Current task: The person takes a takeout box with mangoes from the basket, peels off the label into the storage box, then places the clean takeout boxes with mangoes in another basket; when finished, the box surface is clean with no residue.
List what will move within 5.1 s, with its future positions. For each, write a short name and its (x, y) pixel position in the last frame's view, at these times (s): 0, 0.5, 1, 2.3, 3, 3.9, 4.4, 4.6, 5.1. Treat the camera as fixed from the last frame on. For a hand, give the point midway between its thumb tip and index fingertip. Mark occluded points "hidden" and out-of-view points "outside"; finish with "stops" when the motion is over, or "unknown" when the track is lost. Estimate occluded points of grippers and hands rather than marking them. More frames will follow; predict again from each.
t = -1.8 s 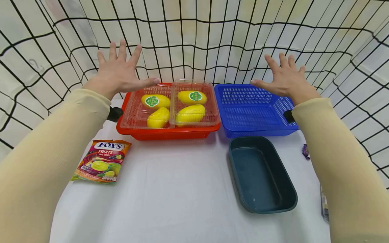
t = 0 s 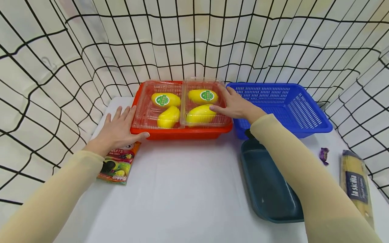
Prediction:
clear takeout box with two mangoes: (204, 103) (203, 104) (203, 104) (202, 101) (202, 100) (205, 118) (201, 182) (202, 179) (201, 175)
round green and white label: (207, 96) (206, 96) (205, 96) (200, 91) (199, 92) (203, 109) (196, 171) (198, 170) (198, 167)

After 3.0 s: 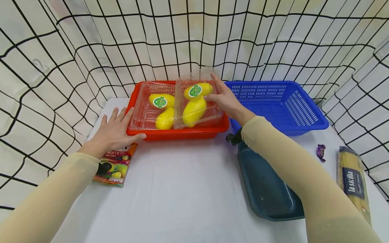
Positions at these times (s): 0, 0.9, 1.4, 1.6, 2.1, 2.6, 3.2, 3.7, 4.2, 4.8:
clear takeout box with two mangoes: (198, 100) (201, 118) (198, 182) (200, 180) (199, 175) (195, 176) (195, 177) (195, 177) (195, 178) (197, 185)
round green and white label: (195, 91) (199, 109) (193, 172) (195, 171) (195, 168) (195, 167) (196, 168) (196, 168) (196, 169) (196, 174)
right hand: (201, 86) (216, 103) (207, 162) (208, 164) (206, 163) (204, 163) (198, 167) stops

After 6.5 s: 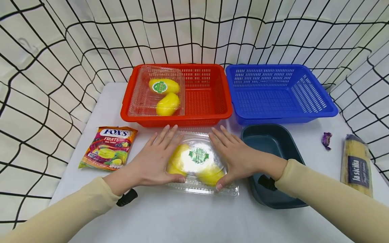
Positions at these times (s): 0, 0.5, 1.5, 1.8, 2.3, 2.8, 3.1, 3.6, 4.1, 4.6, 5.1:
round green and white label: (199, 155) (198, 156) (197, 156) (197, 156) (198, 156) (198, 156) (198, 156) (198, 158) (200, 156) (218, 140) (254, 146)
right hand: (205, 160) (211, 161) (192, 151) (185, 154) (184, 156) (185, 158) (185, 157) (184, 156) (185, 153) (208, 136) (246, 139)

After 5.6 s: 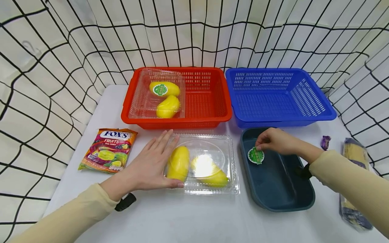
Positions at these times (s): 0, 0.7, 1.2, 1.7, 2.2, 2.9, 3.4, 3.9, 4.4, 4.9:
clear takeout box with two mangoes: (201, 164) hidden hidden hidden (201, 165) (200, 167) (197, 174) (196, 173) (194, 172) (191, 172)
right hand: (248, 149) (244, 147) (244, 144) (244, 142) (222, 137) (207, 146) (206, 154) (201, 150) (194, 146) (193, 150)

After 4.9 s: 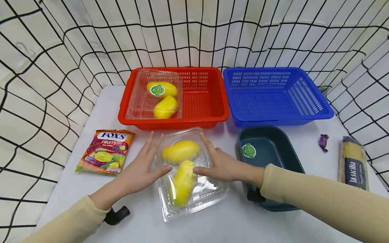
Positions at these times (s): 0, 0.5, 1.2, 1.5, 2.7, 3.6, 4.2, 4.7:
clear takeout box with two mangoes: (189, 173) (189, 173) (197, 166) (214, 157) (310, 122) (292, 83) (264, 92) (258, 93)
left hand: (161, 151) (163, 152) (163, 140) (166, 130) (241, 107) unknown
right hand: (190, 150) (197, 154) (207, 143) (227, 135) (335, 112) (310, 67) (274, 73) (267, 80)

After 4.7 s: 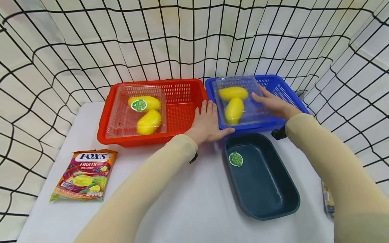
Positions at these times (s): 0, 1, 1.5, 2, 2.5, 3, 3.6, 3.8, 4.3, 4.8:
right hand: (247, 89) (237, 103) (236, 105) (239, 106) (240, 103) (239, 104) (246, 103) (242, 104) (237, 104) (239, 102)

